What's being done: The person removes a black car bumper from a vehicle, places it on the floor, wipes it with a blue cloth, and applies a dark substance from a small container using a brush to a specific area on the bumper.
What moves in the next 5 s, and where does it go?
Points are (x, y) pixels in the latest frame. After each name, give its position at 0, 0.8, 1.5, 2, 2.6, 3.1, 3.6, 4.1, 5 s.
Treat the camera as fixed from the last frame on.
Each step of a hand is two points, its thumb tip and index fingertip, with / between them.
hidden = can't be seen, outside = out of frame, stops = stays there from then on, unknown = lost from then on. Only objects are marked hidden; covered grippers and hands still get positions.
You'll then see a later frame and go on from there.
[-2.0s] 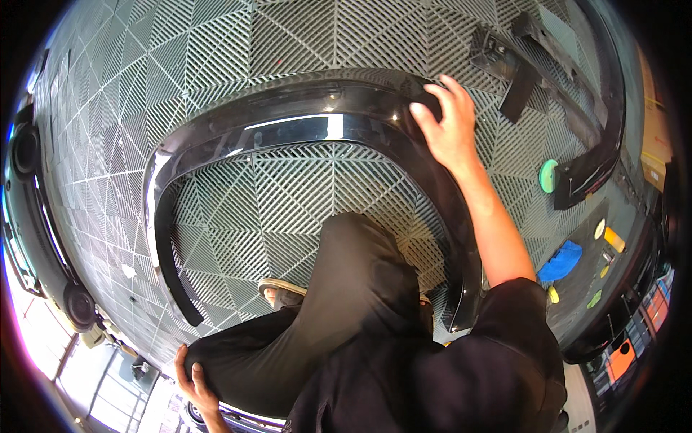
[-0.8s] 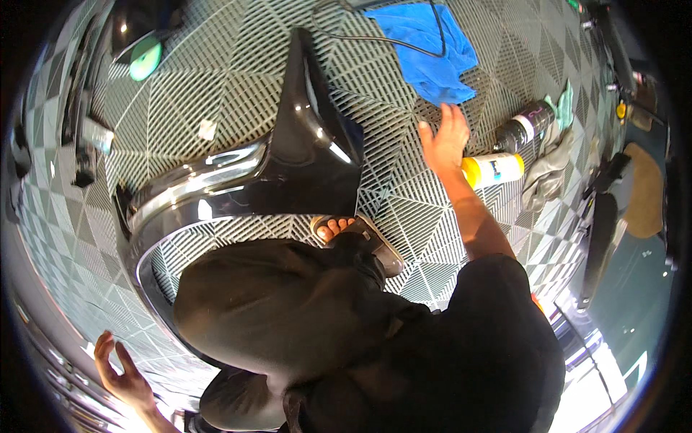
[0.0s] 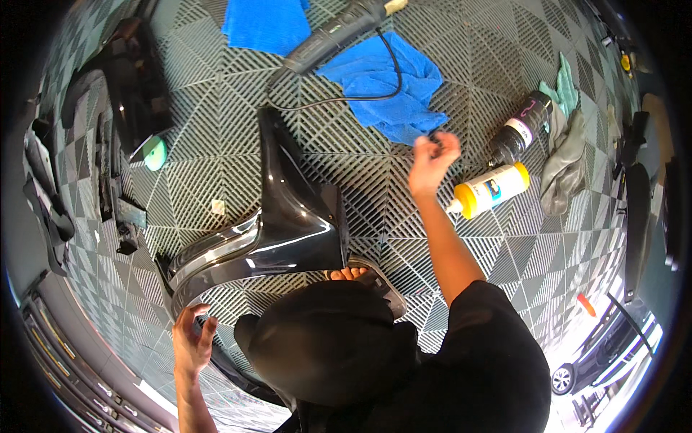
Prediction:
blue microfiber cloth: (389, 84) (163, 329) (165, 316) (162, 319) (163, 319) (169, 323) (167, 323) (168, 324) (160, 317)
left hand: (216, 319)/(204, 308) (236, 351)/(241, 346) (233, 328)/(225, 334) stops

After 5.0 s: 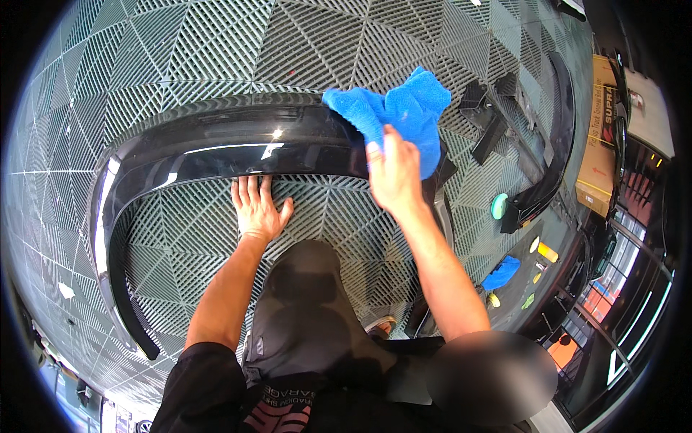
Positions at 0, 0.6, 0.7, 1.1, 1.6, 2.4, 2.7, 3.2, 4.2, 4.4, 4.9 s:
blue microfiber cloth: (398, 117) (420, 112) (447, 123) (510, 211) (466, 348) (388, 401) (363, 371) (356, 367) (391, 355) (424, 340) (409, 340)
left hand: (288, 201)/(263, 173) (286, 201)/(260, 173) (288, 201)/(262, 173) (282, 203)/(257, 175) (272, 193)/(253, 161) (285, 190)/(249, 151) (299, 188)/(255, 158) (351, 233)/(314, 210) (343, 237)/(317, 216) (343, 247)/(325, 231) (348, 260)/(333, 243)
right hand: (364, 150)/(371, 133) (433, 127)/(435, 132) (486, 135)/(484, 136) (579, 229)/(566, 217) (531, 394)/(530, 386) (418, 417)/(415, 412) (373, 373)/(373, 373) (365, 364)/(371, 366) (389, 357)/(393, 353) (425, 332)/(427, 329) (412, 332)/(409, 328)

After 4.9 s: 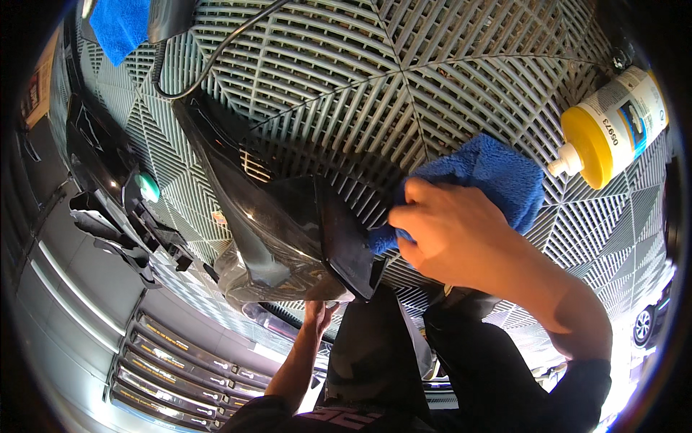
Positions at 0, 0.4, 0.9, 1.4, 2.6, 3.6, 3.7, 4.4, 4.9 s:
glossy black arch-shaped bumper piece: (270, 260) (273, 259) (273, 261) (277, 265) (277, 269) (276, 270) (276, 268) (261, 278) (273, 284)
blue microfiber cloth: (476, 189) (439, 209) stops
right hand: (400, 233)/(401, 219) (337, 177)/(329, 187) (317, 182)/(313, 197) (320, 202)/(312, 212) (326, 206)/(314, 214) (332, 210)/(316, 217) (331, 209)/(318, 216) (336, 203)/(334, 212) (356, 234)/(356, 244)

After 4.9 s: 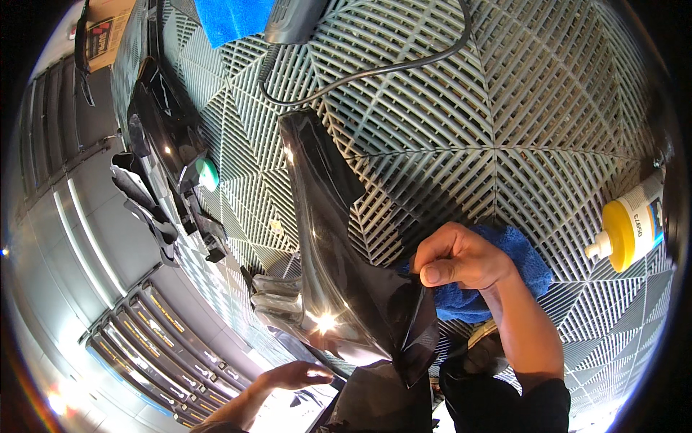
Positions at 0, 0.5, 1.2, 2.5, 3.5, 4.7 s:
glossy black arch-shaped bumper piece: (324, 303) (343, 304) (381, 294) (423, 314) (377, 309) (377, 309)
left hand: (329, 380)/(331, 375) (221, 144)/(270, 137) (249, 122)/(265, 115) (254, 197)/(237, 172) stops
right hand: (428, 277)/(420, 285) (444, 288)/(426, 292) (464, 254)/(445, 256) (493, 234)/(478, 232) (299, 295)/(291, 266) (296, 293)/(282, 267)

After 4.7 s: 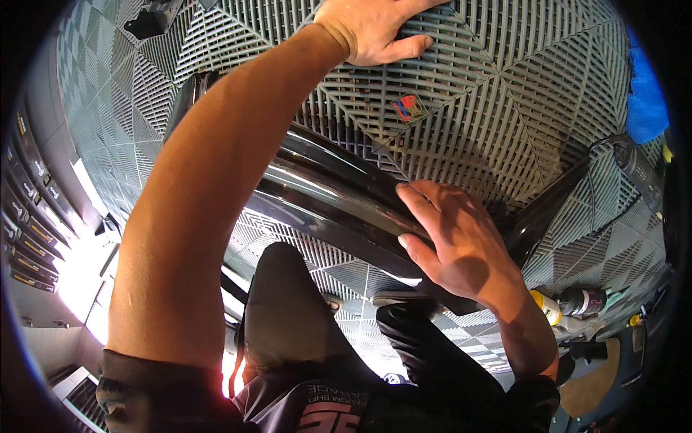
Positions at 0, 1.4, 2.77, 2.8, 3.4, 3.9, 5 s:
left hand: (426, 41)/outside (236, 241)/(230, 250) (256, 261)/(257, 270) (257, 265)/(263, 274) unknown
right hand: (413, 240)/(411, 191) (149, 236)/(126, 205) (149, 146)/(136, 134) (148, 146)/(135, 134) unknown

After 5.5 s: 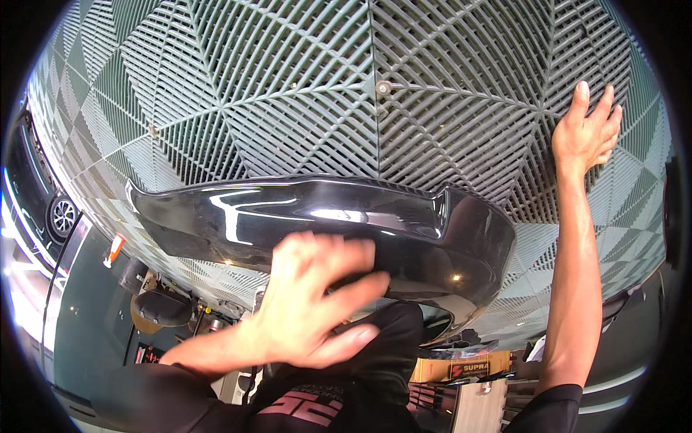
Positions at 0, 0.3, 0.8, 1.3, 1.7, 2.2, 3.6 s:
left hand: (373, 329)/(374, 283) (404, 274)/(395, 198) (227, 244)/(185, 194) (135, 237)/(131, 231) (122, 203)/(115, 191) (142, 143)/(125, 149) (144, 147)/(126, 151)
right hand: (578, 84)/(610, 86) (581, 85)/(611, 86) (586, 90)/(613, 88) (591, 90)/(615, 89) (594, 89)/(616, 87) (600, 95)/(620, 90) (141, 220)/(135, 175)

